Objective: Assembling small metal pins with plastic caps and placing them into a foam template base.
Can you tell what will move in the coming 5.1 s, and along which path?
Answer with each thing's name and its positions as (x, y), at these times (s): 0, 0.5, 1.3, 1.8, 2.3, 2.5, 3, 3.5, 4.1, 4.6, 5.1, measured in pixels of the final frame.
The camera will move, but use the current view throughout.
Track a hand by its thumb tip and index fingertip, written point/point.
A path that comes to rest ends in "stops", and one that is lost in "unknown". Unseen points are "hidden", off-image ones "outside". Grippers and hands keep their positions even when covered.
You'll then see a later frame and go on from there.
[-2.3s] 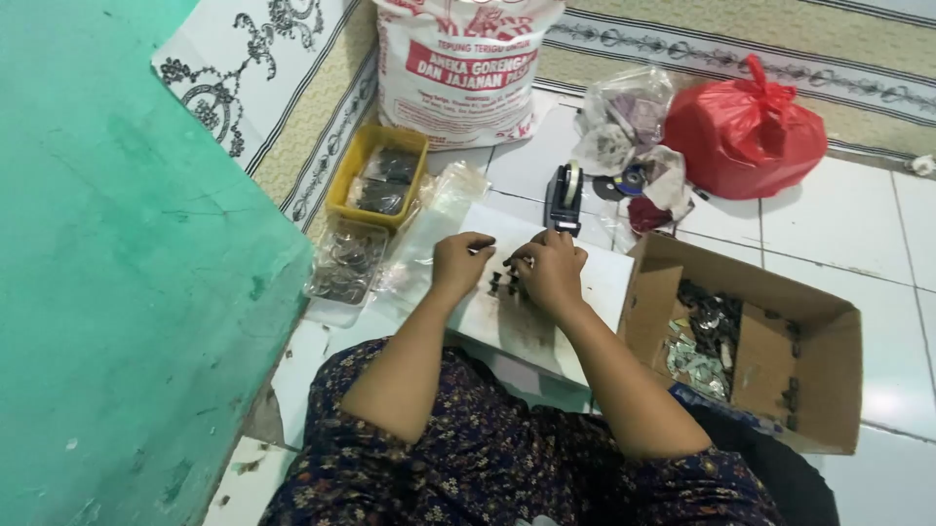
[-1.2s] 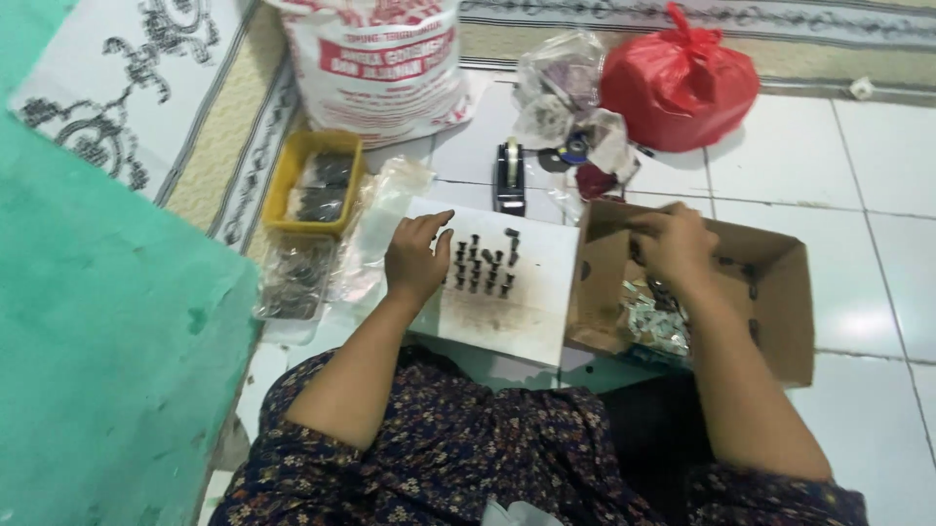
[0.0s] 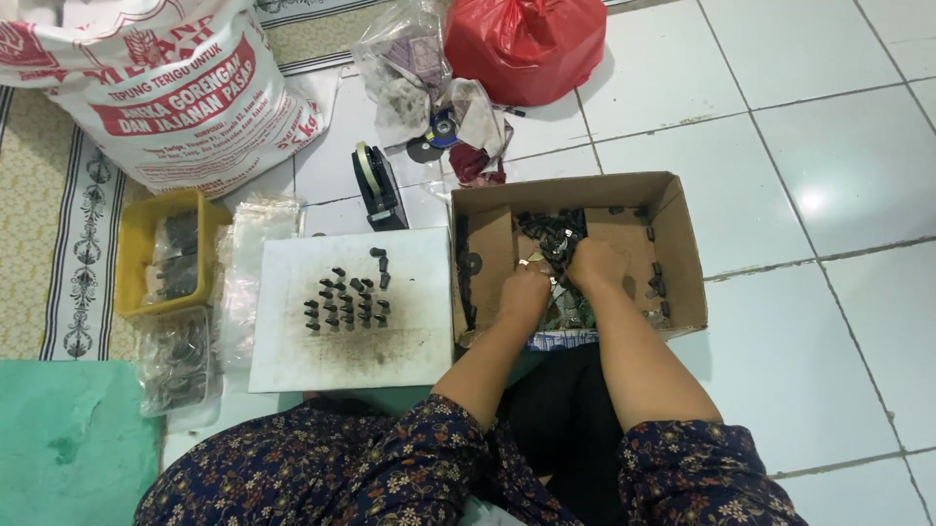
black plastic cap: hidden hidden (512, 295) (489, 292) (473, 310) (448, 323) (407, 369) (401, 376) (386, 369) (276, 301) (294, 284)
small metal pin: hidden hidden (523, 285) (506, 294) (483, 305) (458, 318) (414, 368) (411, 370) (397, 364) (290, 293) hidden
left hand: (536, 281)/(535, 283) (539, 280)/(542, 274) (516, 306)/(509, 291) (503, 299)/(493, 282) (489, 316)/(478, 298) (454, 331)/(450, 312) (412, 364)/(411, 348) (406, 370)/(406, 356) (393, 370)/(393, 355) (288, 296)/(287, 286) (303, 281)/(307, 272)
right hand: (580, 261)/(580, 264) (573, 270)/(571, 264) (518, 300)/(516, 275) (502, 302)/(499, 285) (484, 306)/(486, 291) (458, 321)/(464, 304) (416, 369)/(420, 355) (408, 387)/(415, 370) (396, 373)/(401, 358) (289, 302)/(292, 285) (324, 289)/(322, 285)

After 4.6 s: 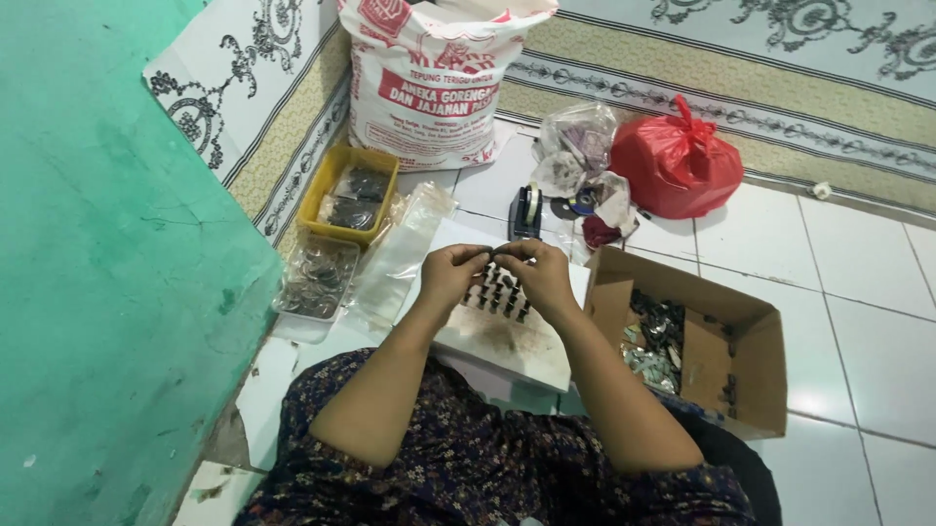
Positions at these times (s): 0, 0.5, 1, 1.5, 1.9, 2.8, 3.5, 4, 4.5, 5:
black plastic cap: (490, 254) (462, 254) (478, 270) stops
left hand: (492, 256)/(488, 249) (468, 255)/(468, 251) (464, 262)/(464, 255) (531, 258)/(532, 245) (647, 340)/(651, 331) (613, 328)/(614, 314) (633, 328)/(644, 325) (619, 330)/(619, 329) (645, 321)/(638, 309) (643, 333)/(637, 316)
right hand: (496, 260)/(500, 249) (482, 269)/(482, 265) (509, 258)/(506, 254) (697, 320)/(700, 314) (693, 343)/(696, 347) (667, 338)/(666, 336) (634, 332)/(637, 326) (647, 331)/(650, 321) (659, 320)/(655, 311) (641, 323)/(639, 315)

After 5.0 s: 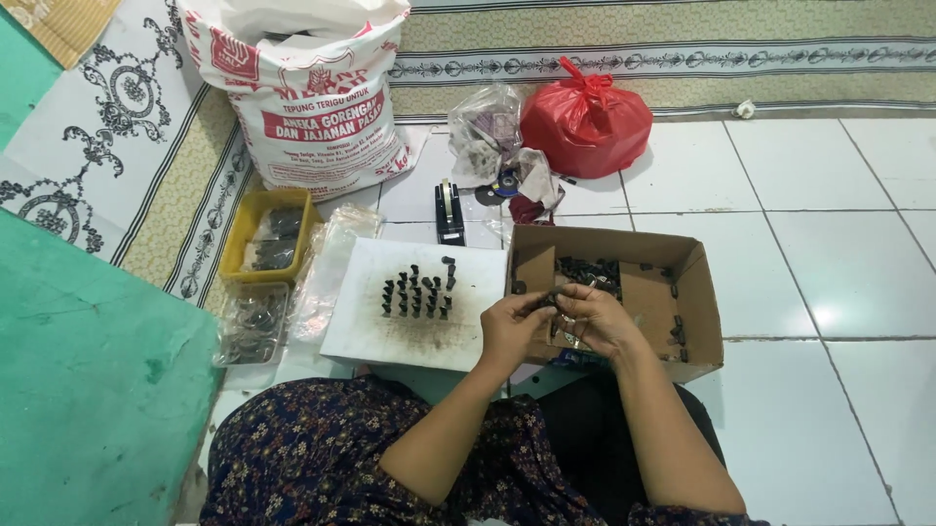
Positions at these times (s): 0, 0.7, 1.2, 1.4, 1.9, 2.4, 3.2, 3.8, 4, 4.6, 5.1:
black plastic cap: (548, 300) (549, 297) (584, 307) (572, 303) (532, 294) hidden hidden hidden hidden hidden (545, 314)
small metal pin: hidden hidden hidden hidden hidden hidden hidden hidden (571, 296) (591, 304) (607, 283)
left hand: (553, 309)/(547, 294) (549, 302)/(550, 293) (596, 314)/(596, 308) (582, 308)/(580, 299) (543, 298)/(539, 287) (550, 315)/(549, 308) (534, 345)/(528, 342) (536, 346)/(533, 338) (563, 351)/(567, 326) (582, 316)/(585, 305) (566, 322)/(558, 309)
right hand: (556, 298)/(555, 291) (551, 297)/(553, 299) (599, 301)/(597, 288) (591, 313)/(588, 305) (586, 326)/(588, 326) (552, 322)/(561, 317) (539, 305)/(536, 303) (541, 304)/(540, 296) (578, 300)/(579, 295) (593, 309)/(591, 308) (603, 283)/(618, 278)

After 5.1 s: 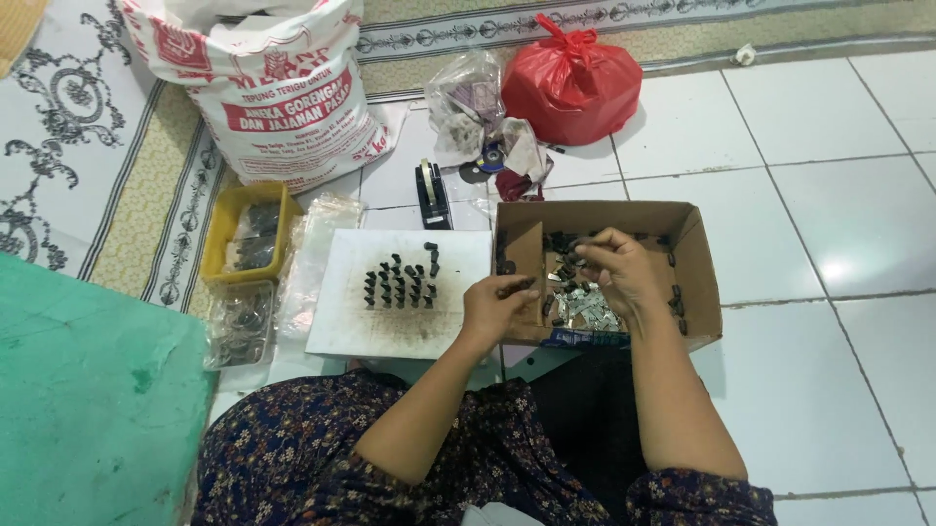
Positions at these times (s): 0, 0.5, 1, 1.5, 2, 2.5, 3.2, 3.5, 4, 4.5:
black plastic cap: (516, 286) (474, 316) (454, 329) (465, 336) (473, 337) (423, 290) (360, 255) (357, 254) (378, 260) (378, 260)
small metal pin: (576, 250) (483, 310) (458, 328) (468, 334) (473, 335) (425, 289) hidden hidden hidden hidden
left hand: (537, 293)/(531, 280) (484, 326)/(474, 313) (460, 333)/(448, 322) (469, 340)/(459, 332) (472, 344)/(463, 336) (427, 301)/(420, 292) (367, 256)/(368, 244) (362, 257)/(360, 244) (456, 254)/(457, 239) (574, 286)/(578, 263)
right hand: (572, 250)/(587, 243) (491, 312)/(487, 297) (459, 339)/(460, 323) (472, 344)/(473, 328) (476, 342)/(476, 331) (427, 294)/(433, 289) (384, 258)/(383, 253) (390, 255)/(384, 254) (595, 231)/(598, 221) (589, 287)/(583, 279)

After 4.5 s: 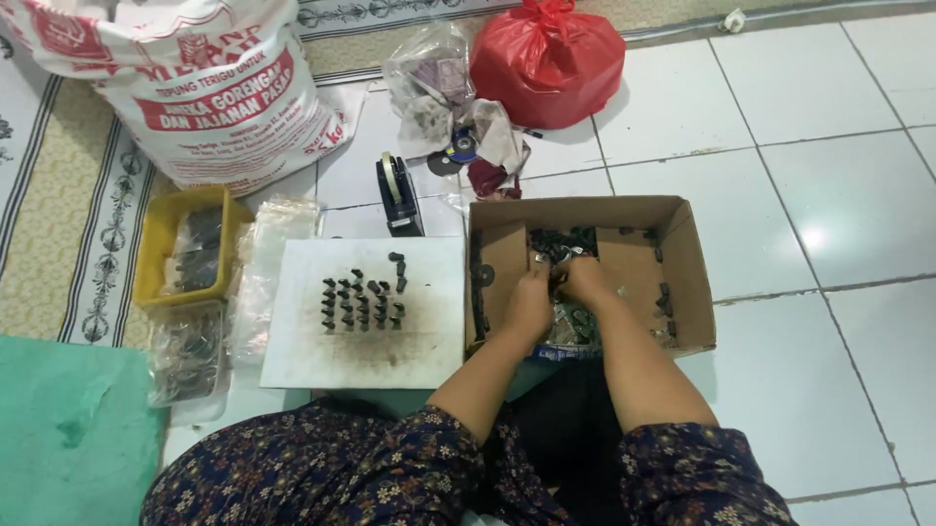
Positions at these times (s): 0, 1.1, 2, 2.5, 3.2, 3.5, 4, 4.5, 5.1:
black plastic cap: hidden (505, 288) (413, 338) (407, 347) (409, 351) (416, 353) (392, 332) (309, 267) (312, 258)
small metal pin: hidden (528, 275) (473, 294) (395, 347) (404, 355) (412, 355) (387, 334) hidden hidden
left hand: (542, 293)/(546, 267) (511, 291)/(511, 284) (397, 340)/(412, 337) (395, 340)/(409, 343) (396, 345)/(407, 343) (403, 349)/(412, 346) (375, 331)/(387, 330) (310, 263)/(312, 261) (306, 261)/(315, 252)
right hand: (560, 287)/(553, 279) (522, 276)/(523, 280) (479, 299)/(475, 289) (398, 337)/(400, 336) (393, 358)/(393, 356) (407, 364)/(410, 348) (380, 341)/(385, 329) (331, 268)/(337, 256) (345, 263)/(346, 258)

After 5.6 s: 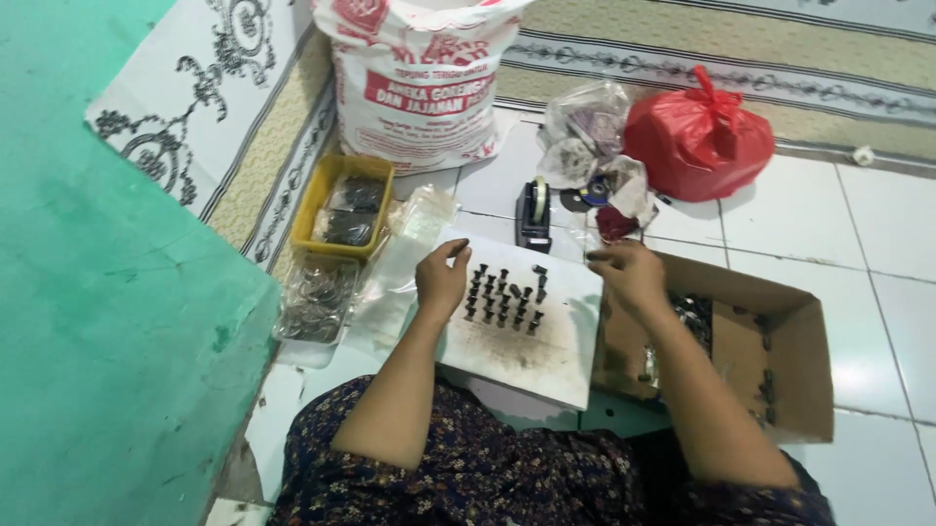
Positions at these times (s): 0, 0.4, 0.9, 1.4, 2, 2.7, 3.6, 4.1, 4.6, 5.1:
left hand: (467, 249)/(465, 242) (564, 293)/(565, 279) (663, 350)/(671, 344) (646, 327)/(649, 320) (642, 333)/(644, 333) (659, 320)/(659, 316) (622, 319)/(624, 312) (624, 315)/(625, 308) (630, 315)/(631, 309) (635, 314)/(637, 311)
right hand: (590, 264)/(593, 255) (720, 331)/(726, 325) (682, 339)/(680, 333) (678, 323)/(669, 316) (674, 322)/(670, 310) (667, 316)/(667, 316) (675, 305)/(673, 302) (657, 304)/(656, 292) (650, 298)/(647, 291) (630, 289)/(635, 291)

